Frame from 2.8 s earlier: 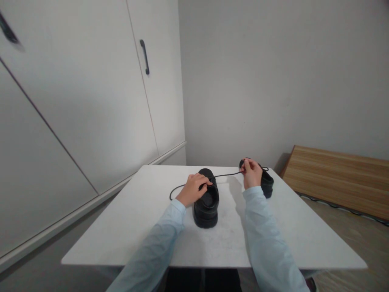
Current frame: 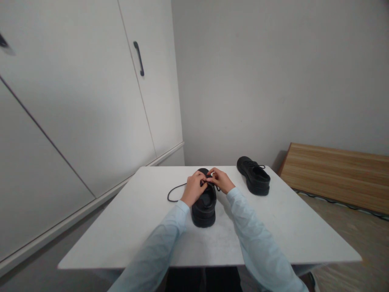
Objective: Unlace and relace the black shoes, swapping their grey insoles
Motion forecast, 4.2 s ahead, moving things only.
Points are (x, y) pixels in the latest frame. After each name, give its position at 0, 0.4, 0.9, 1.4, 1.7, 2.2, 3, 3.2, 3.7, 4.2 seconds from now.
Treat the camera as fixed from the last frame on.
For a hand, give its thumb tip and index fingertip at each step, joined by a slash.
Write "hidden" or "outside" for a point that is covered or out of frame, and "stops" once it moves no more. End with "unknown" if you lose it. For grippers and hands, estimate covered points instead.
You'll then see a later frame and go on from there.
black shoelace: (209, 180) (209, 180) (206, 179) (197, 178) (196, 178) (193, 181) (192, 182) (192, 183) stops
left hand: (206, 183)/(208, 183) (206, 181)/(208, 183) (202, 177)/(203, 179) (186, 167)/(187, 170) (182, 166)/(183, 170) (181, 164)/(181, 169) (188, 168)/(189, 169) (195, 175)/(195, 176) (198, 181)/(196, 182) (200, 181)/(198, 182)
right hand: (206, 179)/(208, 176) (207, 179)/(209, 175) (208, 189)/(205, 173) (208, 189)/(205, 173) (209, 189)/(206, 173) (209, 188)/(206, 174) (209, 188)/(205, 175) (208, 186)/(205, 175) (202, 185)/(201, 185) (200, 187)/(201, 186)

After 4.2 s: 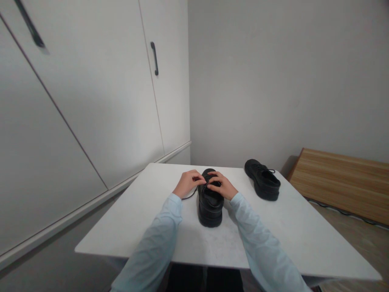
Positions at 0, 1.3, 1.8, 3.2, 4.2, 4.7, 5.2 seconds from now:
black shoelace: (202, 183) (209, 178) (211, 178) (210, 183) stops
left hand: (207, 181)/(205, 182) (210, 190)/(209, 171) (210, 189)/(209, 172) (200, 174)/(201, 173) (195, 192)/(193, 191) (192, 182)/(193, 182) (202, 173)/(202, 173)
right hand: (207, 187)/(207, 185) (213, 178)/(212, 181) (223, 169)/(222, 176) (227, 171)/(227, 177) (222, 173)/(222, 173) (223, 171)/(224, 172) (216, 174)/(214, 172)

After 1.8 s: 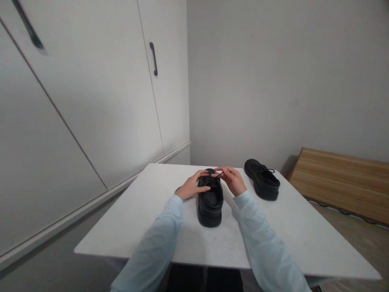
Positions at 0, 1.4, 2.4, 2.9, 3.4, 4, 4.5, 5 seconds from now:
left hand: (210, 189)/(209, 172) (200, 174)/(201, 172) (195, 192)/(193, 191) (192, 182)/(193, 182) (202, 173)/(202, 173) (207, 176)/(206, 168) (207, 178)/(208, 178) (209, 179)/(212, 180)
right hand: (223, 169)/(222, 176) (227, 170)/(227, 177) (222, 173)/(222, 173) (223, 171)/(223, 172) (216, 174)/(214, 172) (213, 174)/(212, 174) (228, 170)/(231, 170) (221, 178)/(224, 176)

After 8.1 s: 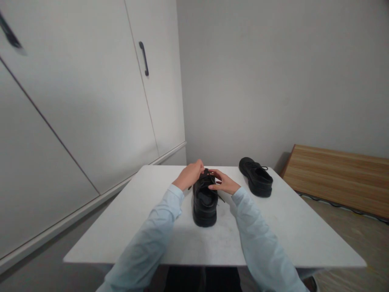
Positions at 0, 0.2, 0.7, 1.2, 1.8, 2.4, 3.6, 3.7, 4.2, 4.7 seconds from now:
black shoelace: (205, 178) (205, 175) (204, 179) (197, 179) (196, 175) (199, 178) (202, 182) stops
left hand: (203, 168)/(203, 170) (200, 160)/(198, 162) (210, 169)/(209, 170) (185, 172)/(186, 176) (166, 150)/(168, 154) (189, 166)/(189, 165) (198, 182)/(200, 181) (199, 182)/(200, 180) stops
right hand: (209, 189)/(207, 171) (209, 188)/(206, 172) (209, 188)/(206, 174) (209, 188)/(206, 174) (210, 189)/(207, 173) (209, 186)/(206, 172) (207, 178)/(203, 181) (207, 179)/(203, 181) stops

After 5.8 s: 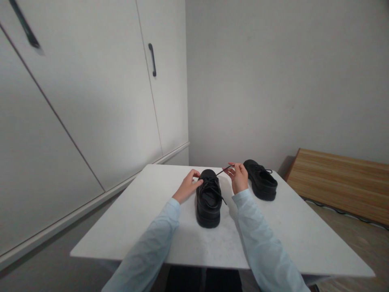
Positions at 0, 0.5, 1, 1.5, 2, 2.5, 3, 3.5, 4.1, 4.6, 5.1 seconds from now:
black shoelace: (213, 179) (216, 178) (215, 179) (213, 183) (213, 183) (213, 183) (213, 184) (213, 185) (207, 183) stops
left hand: (203, 181)/(201, 176) (210, 191)/(210, 173) (210, 191)/(211, 176) (210, 190)/(212, 181) (209, 182)/(213, 183) (211, 186)/(213, 184) (213, 187)/(212, 185) (211, 184)/(211, 184) (199, 170)/(199, 173) (197, 169)/(196, 171) (204, 175)/(204, 177)
right hand: (235, 162)/(234, 167) (253, 159)/(251, 165) (236, 163)/(236, 167) (217, 180)/(219, 176) (213, 181)/(215, 177) (212, 181)/(212, 178) (210, 182)/(211, 180) (213, 183)/(215, 173) (215, 192)/(210, 176) stops

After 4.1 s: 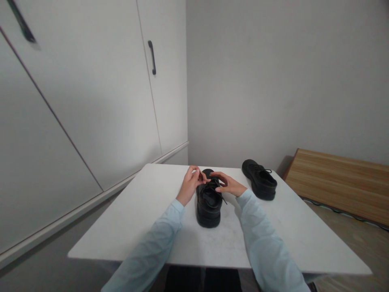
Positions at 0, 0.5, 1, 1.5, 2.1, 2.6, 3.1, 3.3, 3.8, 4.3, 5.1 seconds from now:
left hand: (200, 169)/(200, 172) (198, 169)/(197, 170) (205, 175)/(204, 176) (201, 174)/(200, 177) (203, 176)/(202, 179) (200, 177)/(199, 180) (206, 176)/(206, 175) (209, 177)/(208, 178) (208, 177)/(207, 179) (208, 175)/(207, 176) (202, 178)/(199, 177)
right hand: (216, 191)/(211, 175) (216, 191)/(211, 175) (215, 189)/(211, 176) (217, 175)/(218, 176) (215, 176)/(218, 178) (215, 177)/(220, 180) (217, 174)/(218, 176) (214, 176)/(217, 179) (213, 176)/(218, 179) (215, 175)/(218, 173) (219, 183)/(220, 180)

